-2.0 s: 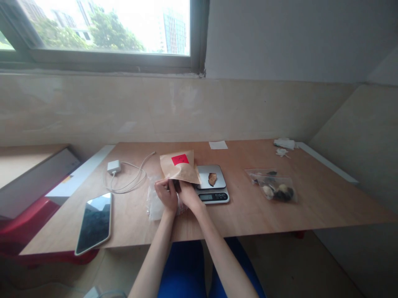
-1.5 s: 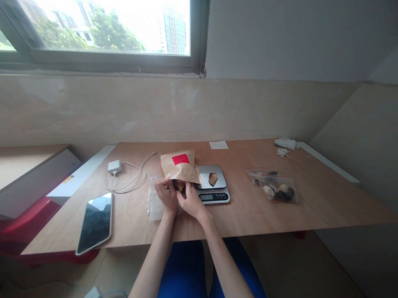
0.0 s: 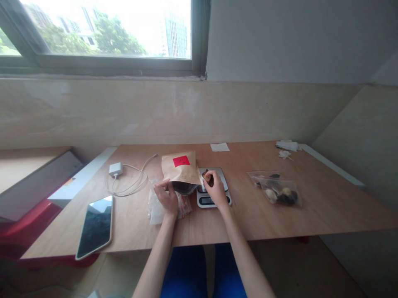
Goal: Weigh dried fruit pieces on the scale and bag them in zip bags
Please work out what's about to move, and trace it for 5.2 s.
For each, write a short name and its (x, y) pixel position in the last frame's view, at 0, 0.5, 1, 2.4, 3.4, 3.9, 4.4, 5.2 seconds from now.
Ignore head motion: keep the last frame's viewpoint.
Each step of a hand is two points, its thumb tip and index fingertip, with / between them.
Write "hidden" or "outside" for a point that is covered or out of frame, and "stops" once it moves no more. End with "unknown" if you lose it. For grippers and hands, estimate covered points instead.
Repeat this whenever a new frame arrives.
dark curled dried fruit piece: hidden hidden (223, 171) (226, 182) (220, 184) stops
right hand: (206, 179)/(206, 178) (209, 180)/(211, 169) (218, 170)/(222, 165) (228, 182)/(228, 180) (226, 183)/(223, 179) (184, 198)/(175, 186) unknown

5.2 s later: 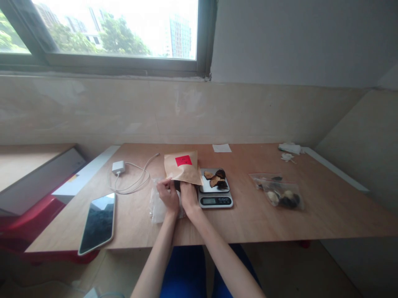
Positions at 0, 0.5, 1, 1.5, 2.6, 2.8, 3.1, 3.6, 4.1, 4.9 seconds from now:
brown dried fruit piece: hidden (188, 193) (207, 184) stops
long tan dried fruit slice: hidden hidden hidden hidden hidden hidden hidden hidden (182, 189) (215, 186)
right hand: (183, 184)/(176, 181) (194, 204)/(188, 195) (212, 187)/(207, 188) (192, 204)/(182, 198) (176, 183)/(175, 177) (175, 183)/(175, 177) (178, 185)/(176, 180) (180, 190)/(175, 183) (185, 190)/(178, 187) (221, 190)/(215, 186)

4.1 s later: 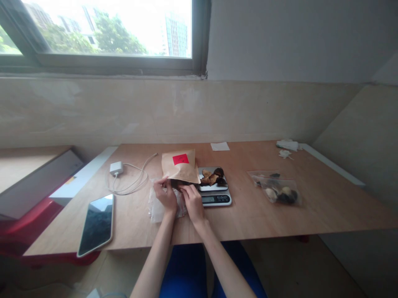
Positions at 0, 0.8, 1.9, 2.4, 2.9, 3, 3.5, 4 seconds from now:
brown paper pouch with red label: (180, 167) (180, 168) (181, 168) (180, 165) (175, 153) (174, 152) (177, 139) (177, 139)
long tan dried fruit slice: (181, 188) (214, 185) stops
left hand: (167, 179)/(167, 181) (167, 180)/(167, 180) (168, 180)/(167, 180) (167, 172)/(166, 173) (164, 148)/(162, 149) (163, 146)/(161, 146) (161, 142)/(155, 138) unknown
right hand: (183, 189)/(177, 187) (219, 189)/(213, 184) (237, 193)/(232, 189) (240, 192)/(236, 189) (238, 191)/(234, 187) (236, 191)/(232, 185) (232, 192)/(226, 182) (232, 192)/(227, 182)

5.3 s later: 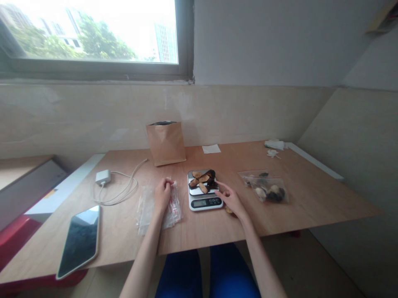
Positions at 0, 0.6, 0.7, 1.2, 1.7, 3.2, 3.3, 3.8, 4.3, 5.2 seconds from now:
dark curled dried fruit piece: (212, 185) (213, 183) (217, 182) (231, 178) stops
oval tan dried fruit slice: (229, 211) (229, 211) (229, 211) (229, 211) (231, 199) (212, 183) stops
left hand: (168, 184)/(172, 184) (168, 184)/(172, 184) (168, 184)/(172, 185) (168, 184)/(172, 185) (168, 184)/(172, 185) (168, 186)/(172, 188) (168, 188)/(171, 189) (171, 196)/(170, 195) (169, 198)/(170, 197) (168, 197)/(169, 199)
right hand: (216, 191)/(215, 183) (218, 192)/(215, 187) (221, 189)/(218, 187) (230, 188)/(226, 188) (234, 182)/(229, 187) (229, 192)/(225, 191) (229, 192)/(225, 191) (229, 191)/(224, 191) (218, 191)/(214, 185) (212, 175)/(211, 174)

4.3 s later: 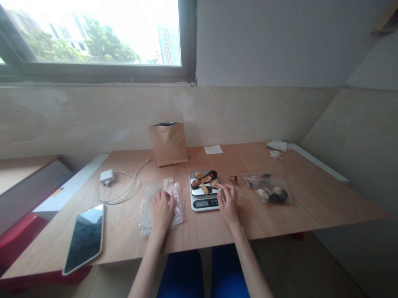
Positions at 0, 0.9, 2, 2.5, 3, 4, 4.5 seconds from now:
round dark dried fruit piece: (213, 174) (214, 175) (228, 175) stops
dark curled dried fruit piece: (234, 179) (234, 179) (235, 178) (236, 173) (212, 173) stops
right hand: (220, 191)/(216, 185) (214, 175)/(213, 174) (233, 177)/(234, 176) (233, 170)/(237, 168) (216, 168)/(213, 170) (229, 178)/(228, 175) (230, 179)/(229, 176)

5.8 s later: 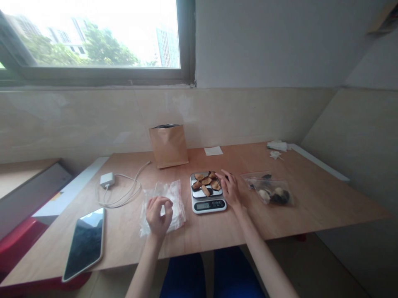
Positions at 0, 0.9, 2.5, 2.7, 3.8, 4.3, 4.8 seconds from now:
brown paper pouch with red label: (169, 147) (169, 147) (169, 158) (175, 170) (174, 176) stops
left hand: (166, 203)/(169, 208) (155, 174)/(158, 170) (159, 154)/(156, 154) (165, 179)/(165, 177) (164, 190)/(166, 188) stops
right hand: (222, 180)/(216, 174) (216, 177)/(215, 179) (226, 177)/(220, 180) (219, 182)/(213, 185) (169, 186)/(168, 181) unknown

